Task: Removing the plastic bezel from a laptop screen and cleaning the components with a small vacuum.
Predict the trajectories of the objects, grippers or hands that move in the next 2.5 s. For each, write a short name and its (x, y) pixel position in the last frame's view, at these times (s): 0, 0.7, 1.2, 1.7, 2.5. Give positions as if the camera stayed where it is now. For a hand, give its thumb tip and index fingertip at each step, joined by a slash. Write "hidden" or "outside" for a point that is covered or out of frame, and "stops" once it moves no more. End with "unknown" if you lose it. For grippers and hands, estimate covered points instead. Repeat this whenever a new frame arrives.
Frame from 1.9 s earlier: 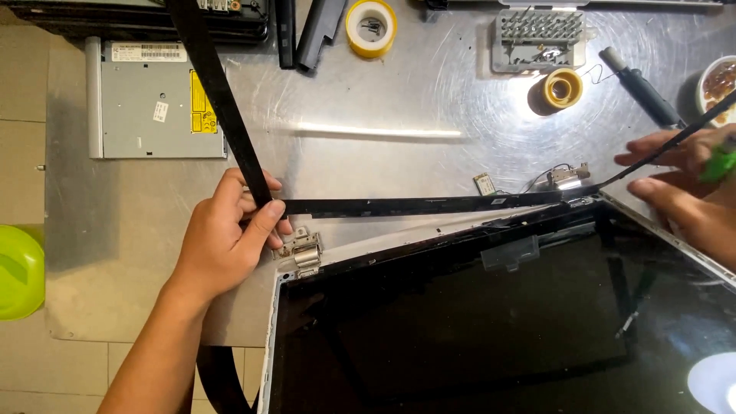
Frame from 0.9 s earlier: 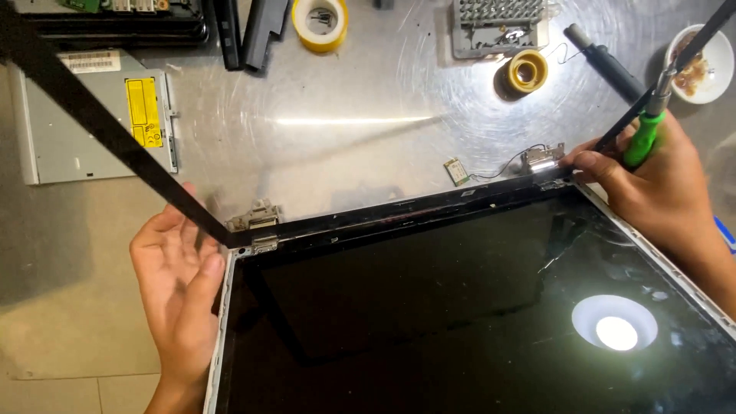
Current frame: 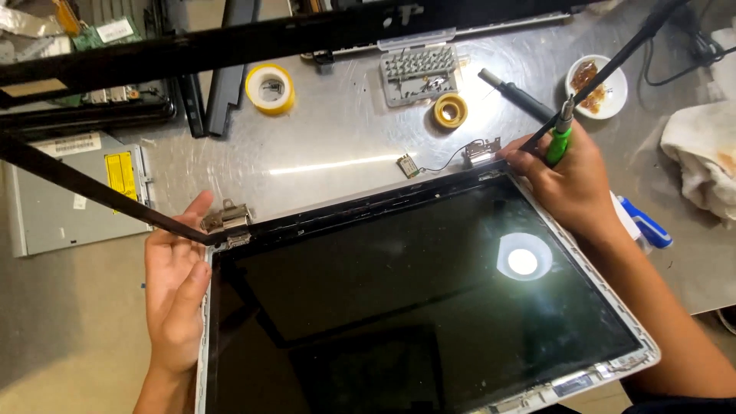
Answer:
black plastic screen bezel: (362, 205) (373, 207) (378, 190) (386, 206) (422, 269)
laptop screen assembly: (403, 308) (396, 303) (392, 268) stops
green-handled screwdriver: (561, 133) (575, 198) (568, 229) (577, 258) (669, 235)
left hand: (204, 265)/(190, 221) (222, 268)/(223, 259) (235, 263)/(236, 249) (238, 260)/(216, 245) (219, 271)/(200, 239)
right hand: (507, 155)/(517, 144) (540, 173)/(537, 176) (530, 192)/(567, 211) (538, 221)/(574, 231) (602, 180)/(644, 207)

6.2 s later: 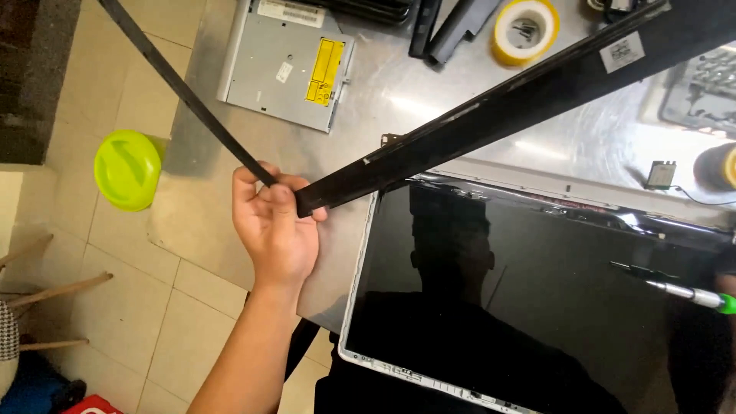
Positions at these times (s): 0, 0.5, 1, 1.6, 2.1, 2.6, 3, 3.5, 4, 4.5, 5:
black plastic screen bezel: (529, 101) (491, 95) (512, 113) (516, 116) (523, 126) (521, 129) (520, 138) (504, 146) (510, 149) (531, 174) (541, 184)
green-handled screwdriver: hidden (701, 370) (569, 317) (542, 328) (502, 334) (456, 285) (463, 289) (429, 278) (394, 290) (381, 317) (476, 334)
left hand: (280, 184)/(271, 175) (280, 186)/(270, 177) (280, 182)/(267, 176) (281, 182)/(267, 180) (285, 188)/(267, 179) (290, 191)/(275, 182) (297, 191)/(285, 183) (303, 195)/(292, 190) (298, 194)/(287, 190) (303, 197)/(289, 191) (304, 199)/(291, 192)

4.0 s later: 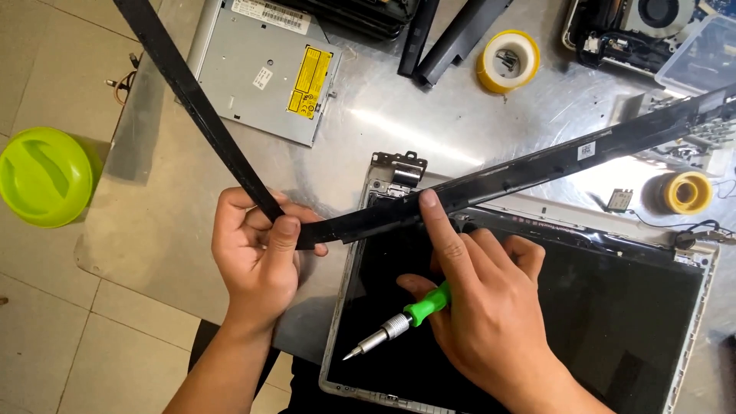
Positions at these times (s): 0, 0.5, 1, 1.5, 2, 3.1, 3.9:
black plastic screen bezel: (517, 175) (537, 200) (537, 208) (533, 224) (512, 162) outside outside
green-handled screwdriver: (405, 320) (391, 349) (493, 364) (607, 337) outside outside outside
left hand: (295, 216)/(277, 209) (302, 219)/(280, 211) (300, 221)/(281, 212) (308, 228)/(285, 217) (273, 235)/(251, 220) outside outside
right hand: (405, 274)/(431, 199) (393, 299)/(386, 234) (477, 307)/(502, 245) (588, 290)/(666, 228) outside outside outside

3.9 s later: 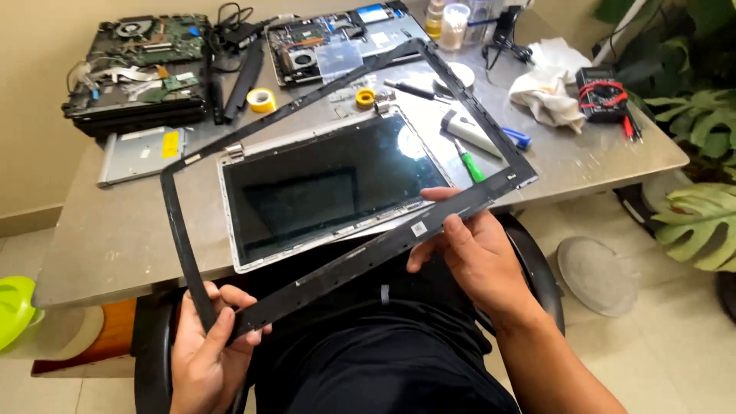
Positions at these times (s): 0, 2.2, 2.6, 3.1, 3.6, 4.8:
black plastic screen bezel: (379, 250) (369, 249) (390, 250) (374, 247) (369, 245) (356, 307)
white handheld cleaner with grey brush tip: (474, 135) (444, 215) (348, 283) (347, 309) (344, 331) (283, 253)
left hand: (228, 308)/(220, 293) (287, 306)/(272, 294) (277, 294)/(306, 278) (282, 304)/(314, 272) (284, 305)/(315, 266) (302, 318)/(290, 279)
right hand: (448, 215)/(423, 192) (480, 220)/(465, 197) (340, 306)/(368, 256) (359, 334)/(396, 296) (359, 369)/(390, 309) (292, 271)/(287, 224)

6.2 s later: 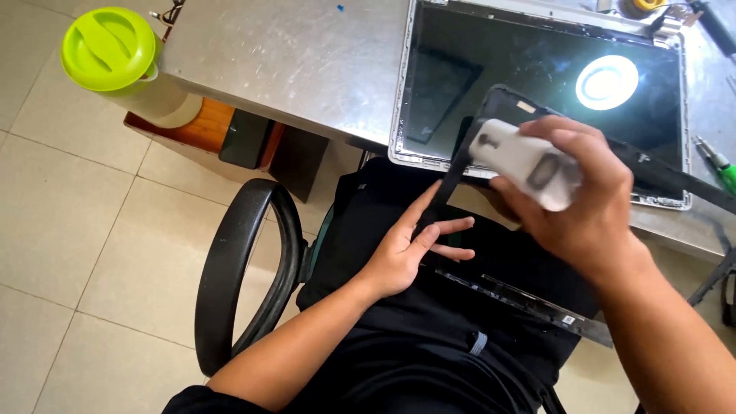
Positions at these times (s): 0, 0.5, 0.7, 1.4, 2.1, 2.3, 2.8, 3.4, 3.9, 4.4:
black plastic screen bezel: (523, 302) (514, 301) (516, 299) (523, 317) (503, 356) (501, 361) (509, 365) (535, 369) (587, 404) (590, 402)
white handheld cleaner with grey brush tip: (524, 163) (463, 218) (497, 169) (626, 159) (543, 291) (570, 280) (576, 296) (633, 306) (718, 336) outside
left hand: (438, 226)/(440, 181) (435, 224)/(435, 182) (432, 222)/(435, 180) (428, 240)/(434, 199) (455, 240)/(465, 185) (461, 254)/(471, 197) (467, 265)/(480, 211) (465, 266)/(469, 230) (546, 230)/(550, 232) (513, 233)/(529, 228)
right hand: (496, 185)/(558, 135) (450, 243)/(468, 215) (482, 186)/(502, 137) (659, 151)/(698, 136) (531, 331)/(619, 309) (540, 318)/(653, 303) (545, 337)/(660, 312) (608, 356)/outside (718, 345)/outside (729, 311)/outside

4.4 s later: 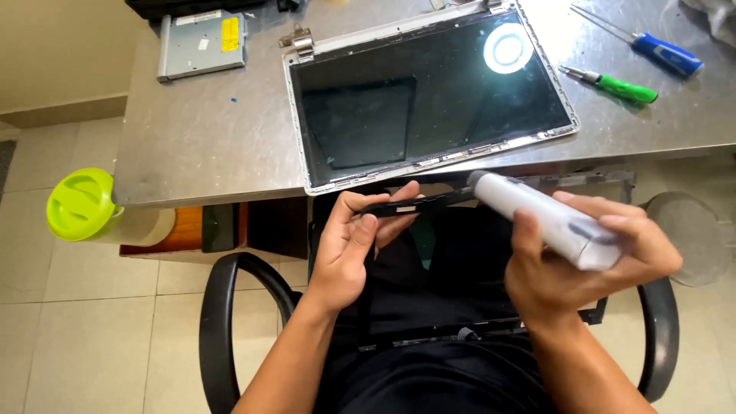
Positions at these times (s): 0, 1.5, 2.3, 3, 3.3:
black plastic screen bezel: (483, 329) (493, 201) (509, 206) (471, 219) (491, 239)
white handheld cleaner with grey brush tip: (543, 220) (455, 276) (479, 275) (633, 162) (642, 110)
left hand: (371, 218)/(387, 208) (378, 227)/(378, 164) (381, 222)/(383, 167) (347, 273)/(436, 228) (477, 235)/(507, 185)
right hand: (529, 209)/(611, 226) (438, 311)/(525, 293) (460, 297)/(558, 290) (706, 188)/(671, 147) outside/(690, 98)

